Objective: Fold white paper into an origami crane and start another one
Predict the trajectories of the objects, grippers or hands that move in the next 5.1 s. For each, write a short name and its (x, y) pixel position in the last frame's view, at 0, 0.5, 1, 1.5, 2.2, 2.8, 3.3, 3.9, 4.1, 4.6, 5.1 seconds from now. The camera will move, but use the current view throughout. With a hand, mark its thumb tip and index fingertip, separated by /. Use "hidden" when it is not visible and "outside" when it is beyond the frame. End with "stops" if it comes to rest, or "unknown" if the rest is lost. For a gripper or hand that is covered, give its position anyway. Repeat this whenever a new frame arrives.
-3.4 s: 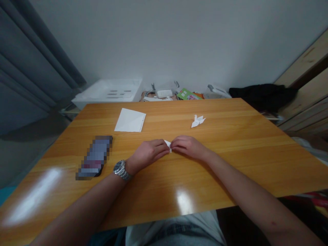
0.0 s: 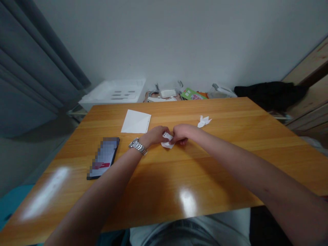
partly folded white paper: (168, 141) (171, 144) (174, 146) (175, 147) (177, 149) (176, 150) (173, 152) (173, 158) (173, 158) (175, 145) (179, 152)
left hand: (167, 141)/(169, 136) (167, 141)/(167, 138) (172, 140)/(173, 140) (173, 145)/(174, 142) (176, 145)/(174, 138) (175, 143)/(173, 143) (174, 143)/(172, 145) (176, 149)/(174, 149) (175, 148)/(174, 149) (170, 146)/(172, 137) (173, 148)/(176, 142)
right hand: (171, 146)/(177, 145) (175, 144)/(176, 144) (174, 141)/(175, 142) (178, 145)/(176, 142) (177, 144)/(177, 143) (179, 144)/(178, 146) (179, 145)/(177, 149) (177, 150)/(175, 153) (177, 149)/(175, 152) (181, 143)/(179, 146) (178, 147)/(180, 152)

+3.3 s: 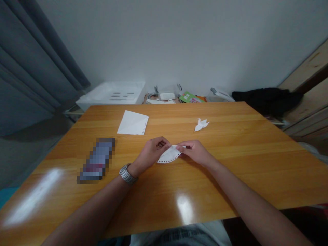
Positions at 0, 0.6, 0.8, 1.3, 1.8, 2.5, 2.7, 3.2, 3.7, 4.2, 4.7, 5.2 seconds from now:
partly folded white paper: (171, 154) (170, 161) (171, 161) (173, 148) (176, 155) (177, 152) (177, 152) (177, 152) (176, 154) (177, 154) stops
left hand: (171, 145)/(170, 147) (173, 151)/(171, 152) (173, 151)/(172, 151) (167, 148)/(170, 139) (170, 150)/(174, 145) (170, 142)/(170, 143) (168, 140)/(167, 140) (167, 140)/(167, 140) (171, 144)/(169, 146) (171, 143)/(170, 147) (169, 142)/(171, 148) (173, 148)/(173, 150)

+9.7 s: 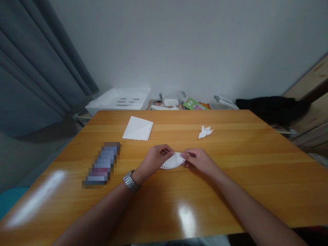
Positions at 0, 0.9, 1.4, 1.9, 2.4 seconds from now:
partly folded white paper: (174, 161) (175, 151) (178, 156) (178, 158) (177, 159)
left hand: (174, 153)/(174, 155) (172, 151)/(166, 150) (174, 151)/(172, 145) (177, 154)/(177, 152) (176, 152)/(177, 152)
right hand: (180, 154)/(181, 161) (178, 155)/(178, 150) (181, 156)/(176, 150) (180, 154)/(177, 154) (178, 152)/(176, 153)

